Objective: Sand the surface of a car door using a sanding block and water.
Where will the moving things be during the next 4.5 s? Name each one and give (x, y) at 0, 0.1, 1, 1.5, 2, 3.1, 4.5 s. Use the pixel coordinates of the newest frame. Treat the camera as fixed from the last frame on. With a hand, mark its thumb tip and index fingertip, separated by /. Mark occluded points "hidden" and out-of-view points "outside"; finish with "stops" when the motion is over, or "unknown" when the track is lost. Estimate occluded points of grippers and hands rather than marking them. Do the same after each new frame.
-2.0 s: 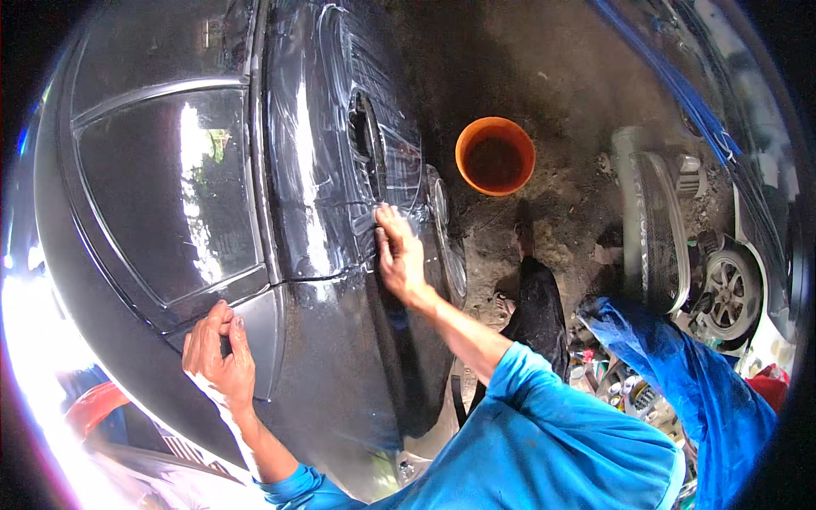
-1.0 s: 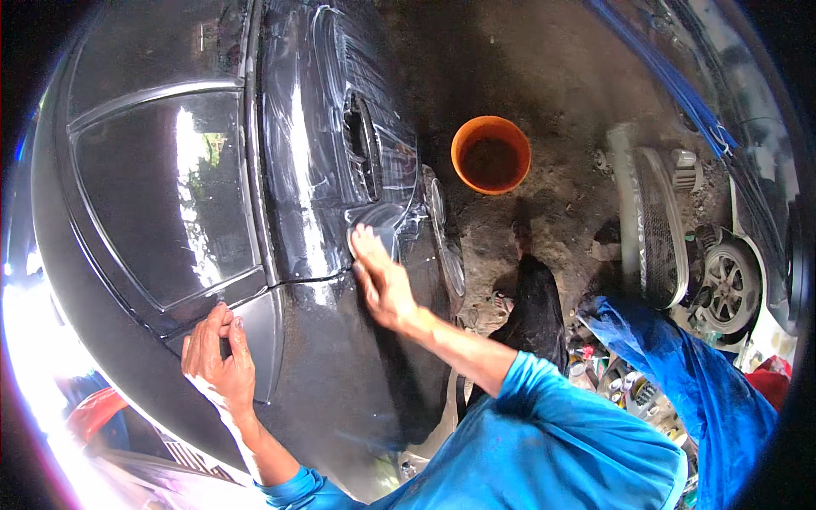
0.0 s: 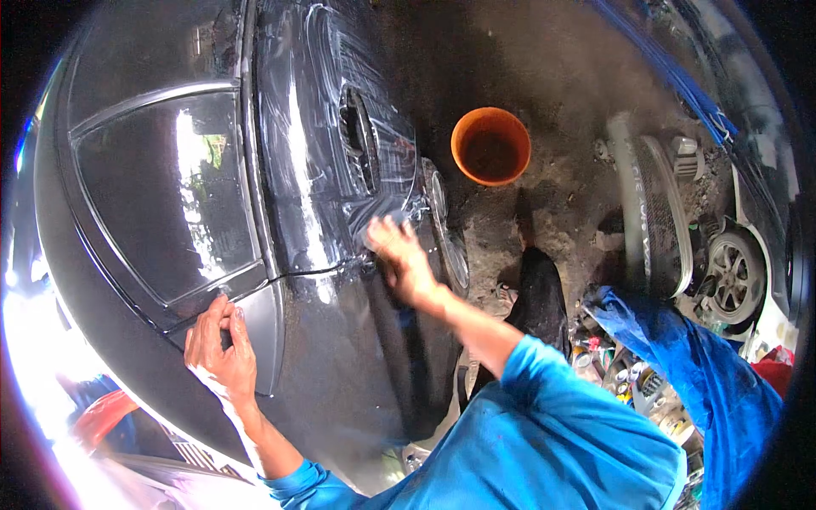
sanding block wrapped in dark sandpaper: (384, 237) (403, 211) (413, 211) (354, 248) (323, 159) (319, 97) (316, 162)
left hand: (235, 307)/(225, 296) (236, 307)/(225, 296) (236, 310)/(225, 299) (243, 312)/(231, 303) (244, 305)/(233, 292) (248, 308)/(236, 299) (305, 224)/(298, 216)
right hand: (388, 256)/(374, 225) (398, 240)/(385, 209) (403, 239)/(390, 212) (342, 275)/(318, 243) (322, 203)/(293, 178) (322, 134)/(297, 116) (326, 188)/(289, 188)

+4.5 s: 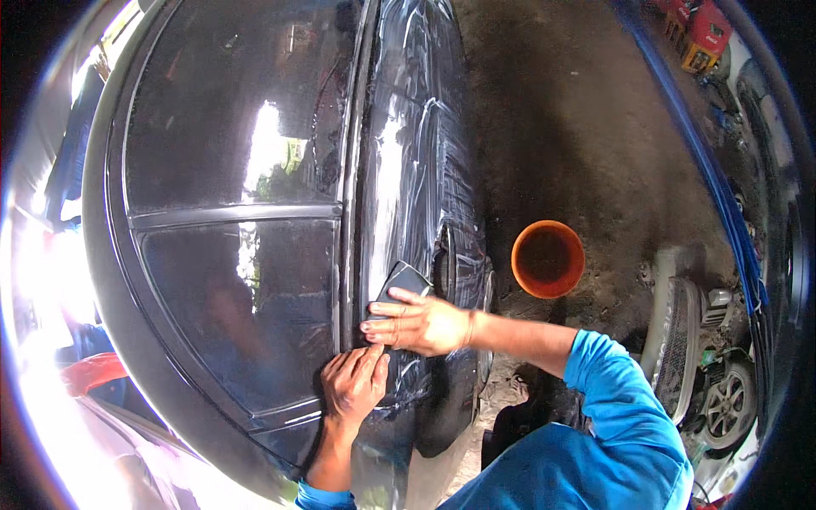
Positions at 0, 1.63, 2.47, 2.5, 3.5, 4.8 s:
sanding block wrapped in dark sandpaper: (402, 289) (411, 231) (395, 175) (392, 208) (405, 137) (425, 171)
left hand: (383, 358)/(378, 350) (382, 365)/(375, 353) (391, 366)/(384, 351) (390, 368)/(382, 353) (395, 240)/(387, 228) (399, 261)/(382, 247)
right hand: (405, 318)/(371, 312) (393, 244)/(387, 211) (392, 166)/(378, 140) (393, 216)/(373, 188) (408, 160)/(376, 145) (410, 181)/(394, 157)

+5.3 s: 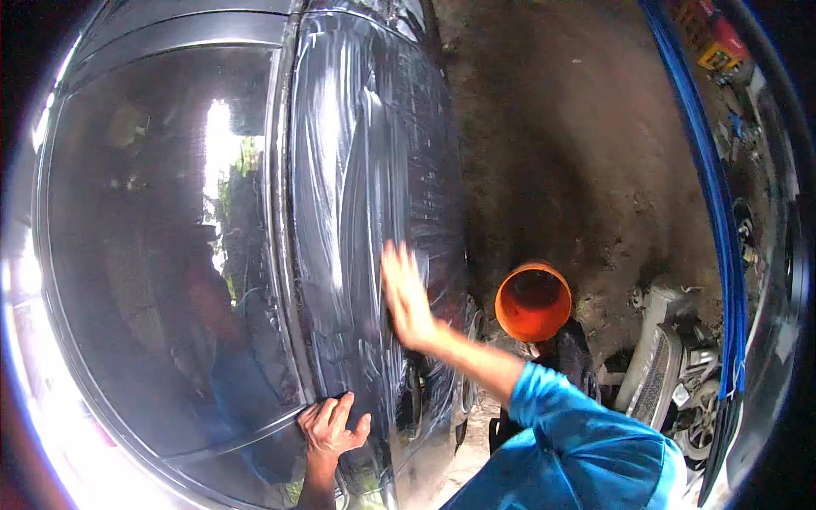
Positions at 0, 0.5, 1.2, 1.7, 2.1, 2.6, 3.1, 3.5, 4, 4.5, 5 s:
sanding block wrapped in dark sandpaper: (407, 270) (409, 209) (396, 304) (438, 356) (486, 388) (516, 345) (532, 347) (496, 391) (479, 407) (484, 400) (520, 337)
left hand: (367, 410)/(352, 394) (369, 406)/(355, 389) (364, 400)/(352, 383) (361, 393)/(352, 382) (371, 389)/(368, 382) (524, 356)/(521, 344) (534, 359)/(525, 347) (507, 387)/(498, 378) (483, 423)/(469, 414) (485, 389)/(482, 381) (535, 350)/(533, 344)
right hand: (392, 277)/(387, 244) (393, 224)/(389, 189) (373, 316)/(375, 280) (455, 335)/(437, 320) (480, 380)/(484, 364) (550, 305)/(545, 313) (521, 278)/(517, 282) (476, 300)/(463, 299) (321, 184)/(332, 132) (468, 381)/(436, 366) (510, 321)/(508, 312)

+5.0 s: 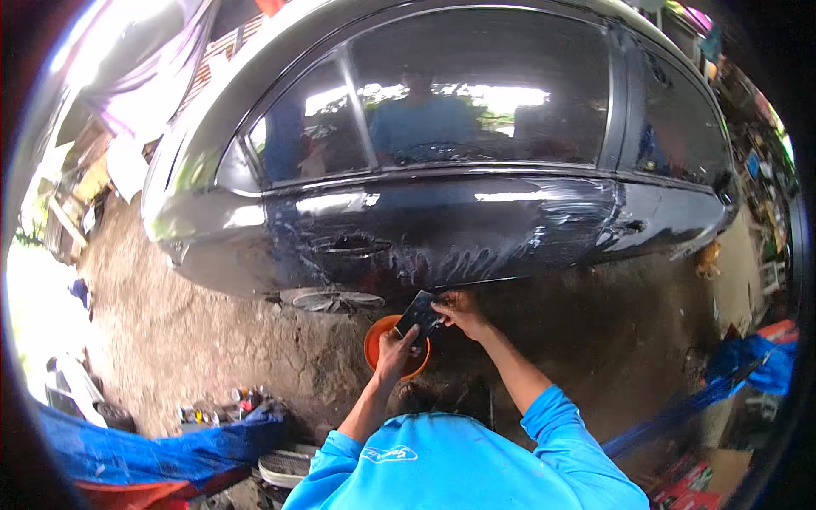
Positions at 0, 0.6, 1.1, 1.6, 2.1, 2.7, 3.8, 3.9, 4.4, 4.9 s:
sanding block wrapped in dark sandpaper: (420, 316) (435, 311) (437, 334) (425, 238) (359, 210) (467, 209) (388, 232) (390, 232) (448, 236) (427, 236)
left hand: (416, 326)/(415, 326) (442, 322)/(438, 312) (449, 346)/(440, 340) (434, 232)/(405, 238) (382, 190)/(351, 205) (471, 198)/(438, 204) (414, 219)/(388, 233) (417, 219)/(390, 232) (458, 225)/(430, 236) (440, 228)/(413, 240)
right hand: (430, 307)/(432, 307) (459, 232)/(447, 210) (416, 245)/(390, 244) (475, 206)/(464, 206) (479, 185)/(468, 181) (482, 177)/(470, 175) (487, 175)/(474, 171) stops

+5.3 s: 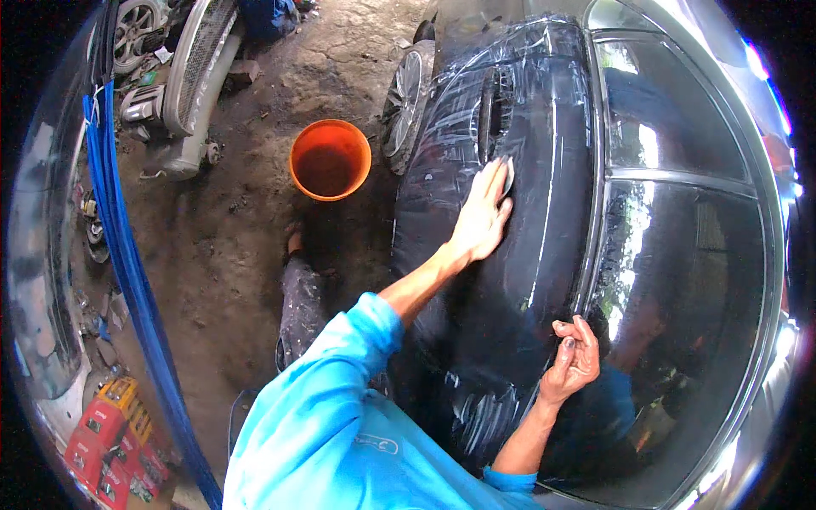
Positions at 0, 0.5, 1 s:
sanding block wrapped in dark sandpaper: (501, 178) (468, 184) (512, 142)
left hand: (503, 209)/(501, 171) (476, 209)/(478, 169) (529, 179)/(514, 141)

